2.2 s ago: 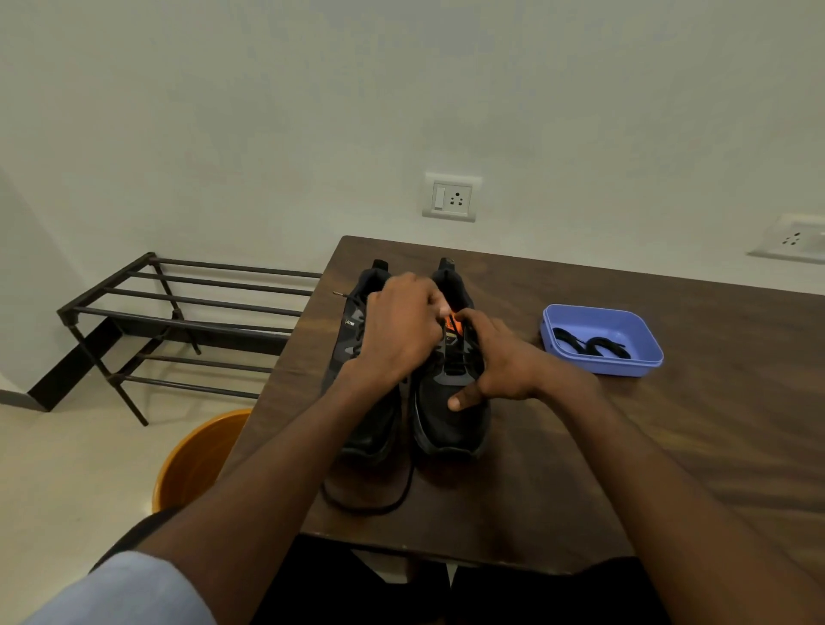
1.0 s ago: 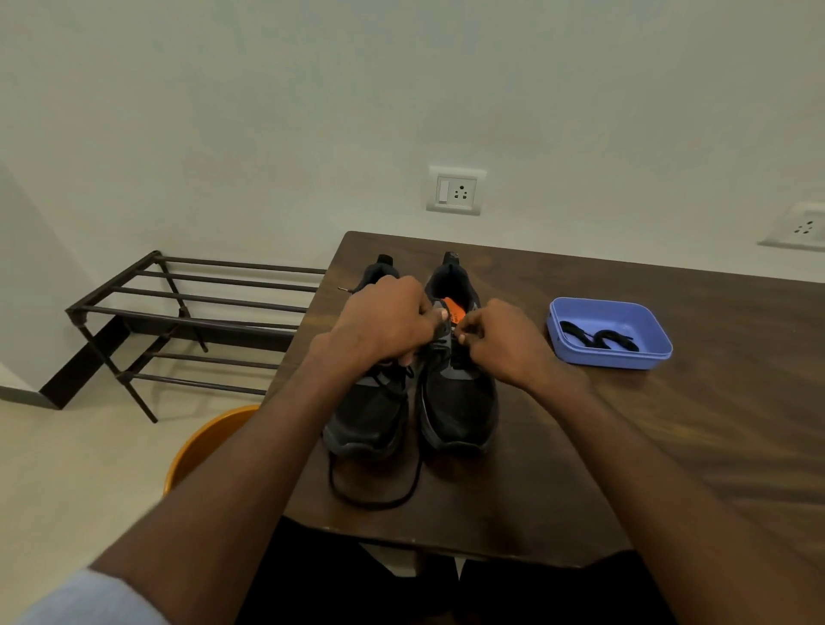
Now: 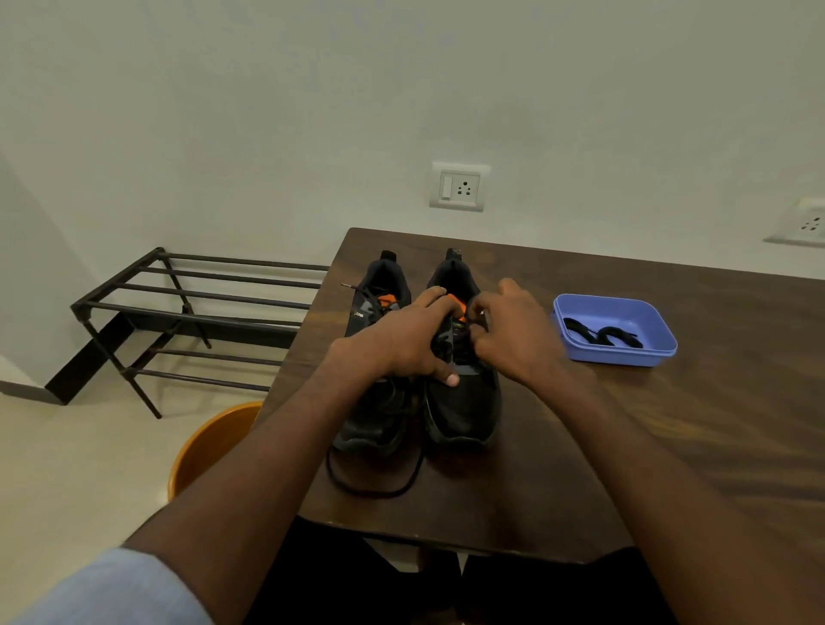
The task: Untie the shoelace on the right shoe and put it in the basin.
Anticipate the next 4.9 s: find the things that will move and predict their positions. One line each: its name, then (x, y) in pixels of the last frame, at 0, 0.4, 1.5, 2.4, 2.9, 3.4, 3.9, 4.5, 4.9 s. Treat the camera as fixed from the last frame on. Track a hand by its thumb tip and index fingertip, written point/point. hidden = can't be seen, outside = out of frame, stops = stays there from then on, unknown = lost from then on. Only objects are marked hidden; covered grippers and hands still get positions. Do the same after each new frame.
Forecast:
black shoelace: (459, 338) (457, 338) (461, 336) (473, 329) (500, 340) (465, 340) (533, 384) (469, 343) (469, 348)
left hand: (455, 379)/(459, 305) (468, 375)/(453, 307) (469, 374)/(451, 290) (467, 372)/(449, 288) (467, 371)/(452, 289) (467, 373)/(454, 293) (469, 348)/(470, 346) (460, 324)/(460, 327) (467, 338)/(461, 343)
right hand: (475, 330)/(476, 321) (476, 328)/(478, 339) (479, 322)/(475, 329) (488, 309)/(477, 281) (513, 314)/(515, 297) (478, 329)/(471, 330) (515, 360)/(517, 367) (468, 401)/(468, 317) (465, 401)/(466, 298)

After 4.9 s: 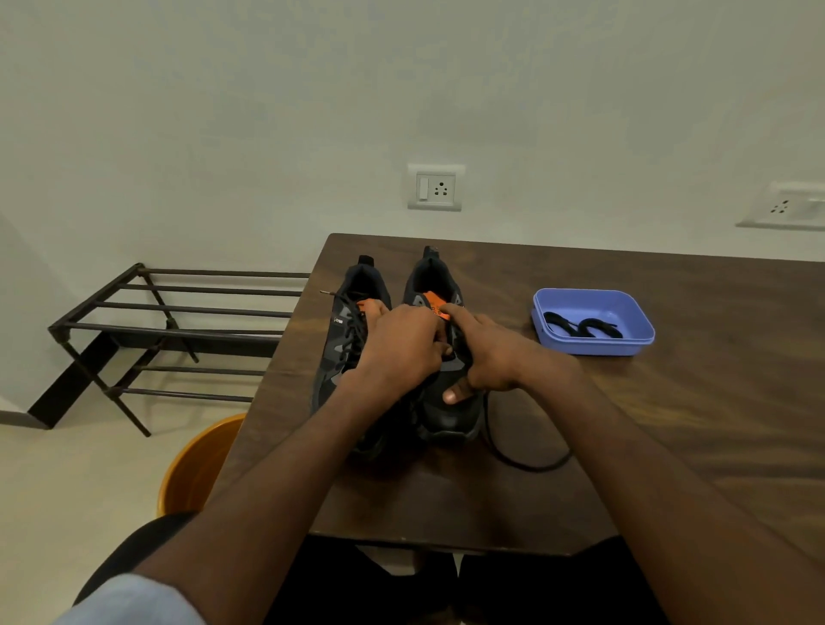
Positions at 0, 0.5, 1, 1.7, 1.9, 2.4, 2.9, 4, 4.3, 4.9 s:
black shoelace: (449, 348) (446, 342) (430, 321) (428, 319) (435, 330) (424, 297) (430, 334) (423, 339) (434, 342) (440, 334)
left hand: (446, 338)/(441, 343) (443, 331)/(443, 325) (418, 278)/(423, 281) (411, 253)/(419, 262) (438, 314)/(436, 311) (389, 259)/(407, 265) (425, 329)/(426, 326) (411, 307)/(401, 319) (430, 360)/(439, 300) (424, 385)/(427, 323)
right hand: (448, 401)/(444, 298) (444, 402)/(438, 298) (441, 394)/(450, 295) (444, 397)/(446, 295) (445, 395)/(449, 297) (445, 394)/(447, 298) (444, 394)/(446, 299) (446, 338)/(437, 333) (442, 342)/(444, 349) (453, 330)/(445, 322)

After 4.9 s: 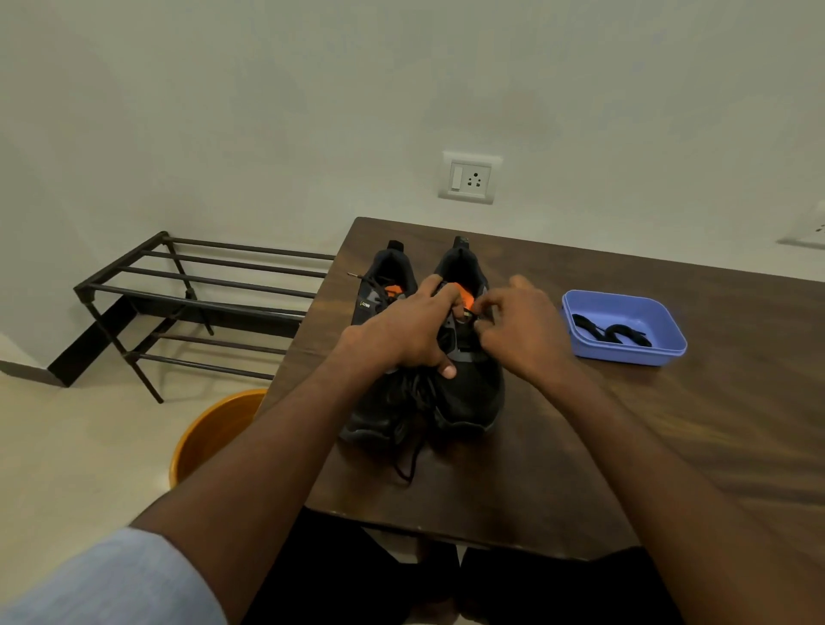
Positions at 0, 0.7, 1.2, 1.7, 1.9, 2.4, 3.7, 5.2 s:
black shoelace: (469, 327) (467, 336) (486, 321) (514, 342) (467, 334) (489, 332) (524, 373) (512, 355)
left hand: (449, 377)/(456, 315) (464, 373)/(458, 311) (473, 377)/(463, 315) (473, 378)/(460, 312) (473, 378)/(466, 295) stops
right hand: (483, 324)/(475, 315) (470, 338)/(468, 336) (490, 319)/(486, 297) (516, 313)/(524, 282) (463, 333)/(468, 331) (489, 311)/(486, 301) (525, 341)/(529, 351) (507, 328)/(512, 341)

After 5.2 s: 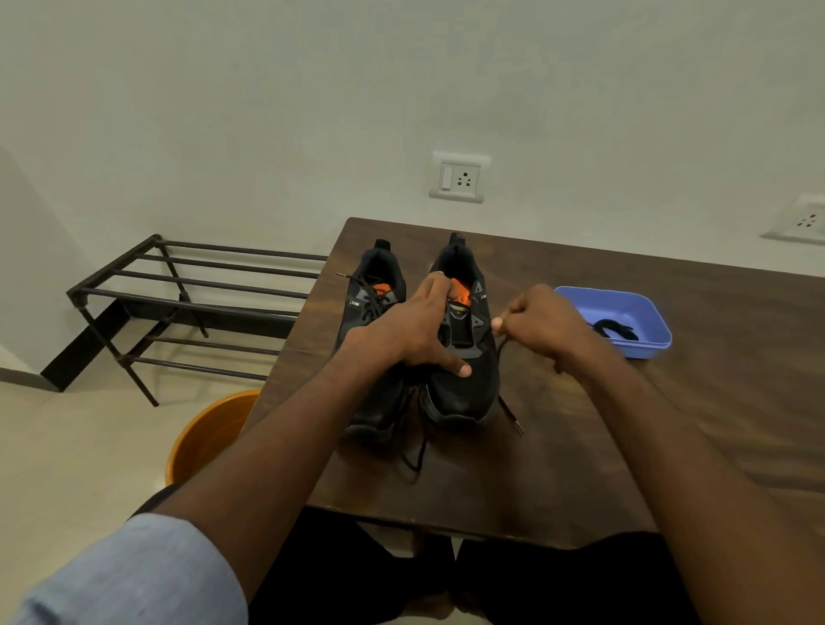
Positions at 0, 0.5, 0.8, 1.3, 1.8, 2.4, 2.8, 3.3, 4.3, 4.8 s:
black shoelace: (501, 350) (505, 364) (519, 364) (518, 400) (532, 317) (520, 390) (528, 334) (533, 379) (511, 404) (536, 394)
left hand: (465, 369)/(457, 296) (463, 370)/(456, 296) (462, 370)/(458, 295) (464, 371)/(459, 296) (463, 369)/(456, 294) (465, 368)/(457, 296) (462, 371)/(456, 313) (463, 357)/(460, 281) (410, 377)/(368, 282) (411, 349)/(368, 271)
right hand: (496, 324)/(501, 336) (481, 339)/(493, 347) (511, 307)/(510, 322) (486, 345)/(496, 353) (558, 267)/(551, 253) (488, 336)/(484, 339) (528, 314)/(522, 309) (528, 346)/(522, 342) (511, 385)/(508, 383) (530, 377)/(543, 377)

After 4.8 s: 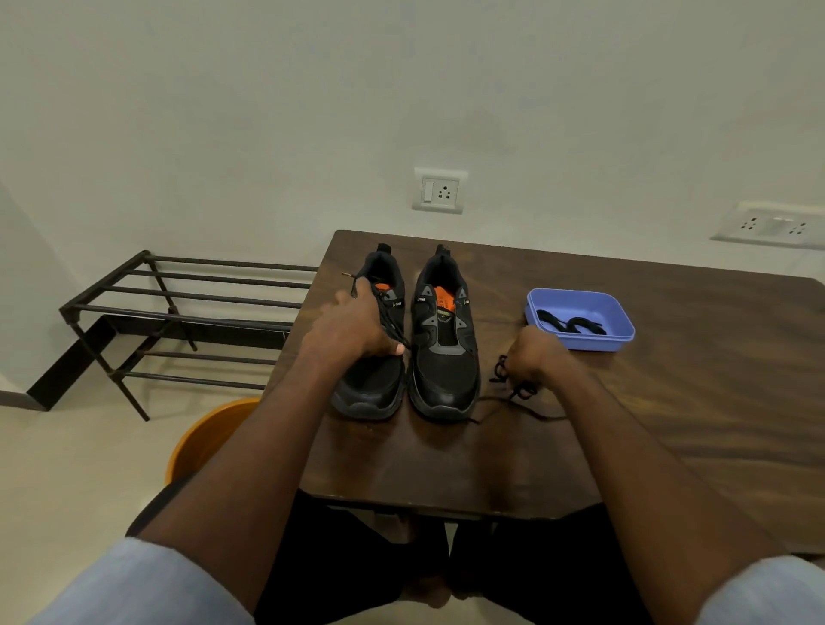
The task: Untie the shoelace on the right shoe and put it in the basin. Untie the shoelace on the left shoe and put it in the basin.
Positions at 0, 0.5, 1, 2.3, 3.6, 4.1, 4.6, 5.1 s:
black sneaker with orange tongue: (443, 347) (443, 347) (443, 347) (443, 347) (467, 357) (474, 348) stops
black sneaker with orange tongue: (374, 345) (374, 345) (374, 345) (374, 345) (393, 355) stops
black shoelace: (516, 385) (513, 234) (429, 275) (193, 397) hidden hidden hidden hidden
left hand: (402, 349)/(360, 280) (508, 342)/(515, 335) (416, 276)/(440, 261) (192, 419)/(187, 421) (425, 373)/(384, 302) (396, 290)/(396, 292) (393, 284)/(392, 284) (367, 278)/(378, 274)
right hand: (510, 371)/(521, 370) (514, 213)/(509, 192) (426, 285)/(423, 278) (195, 411)/(208, 398) (439, 353)/(450, 307) (411, 333)/(399, 290) (413, 323)/(406, 292) (415, 321)/(412, 307)

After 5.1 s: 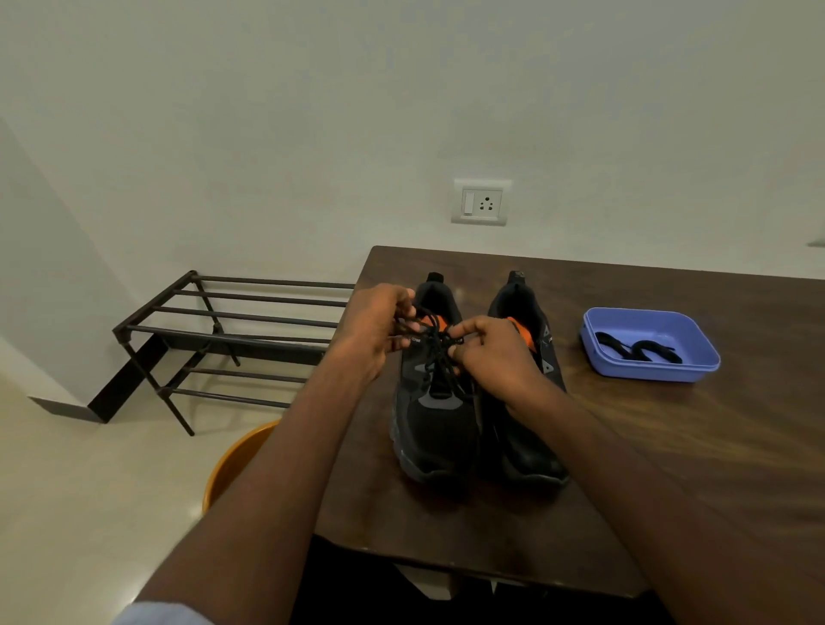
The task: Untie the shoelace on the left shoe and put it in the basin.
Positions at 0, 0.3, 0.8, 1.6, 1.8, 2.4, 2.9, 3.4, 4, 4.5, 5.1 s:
black shoelace: (434, 340) (438, 349) (437, 347) (440, 338) (449, 331) (459, 343) (456, 350) (452, 348) (445, 348) (412, 319) (427, 345)
left hand: (404, 302)/(416, 298) (436, 302)/(424, 335) (433, 305)/(430, 319) (363, 293)/(384, 294) (346, 278)/(361, 284) (363, 317)/(356, 311) (450, 334)/(440, 347) (419, 326)/(412, 323) (443, 318)/(446, 325) (361, 219)/(378, 252) (393, 324)/(390, 328)
right hand: (457, 349)/(453, 333) (466, 344)/(451, 329) (463, 338)/(453, 340) (477, 320)/(470, 326) (493, 304)/(485, 304) (605, 260)/(595, 276) (468, 347)/(488, 331) (481, 353)/(498, 362) (441, 384)/(445, 335) (453, 339)/(453, 333) (456, 342)/(438, 318)

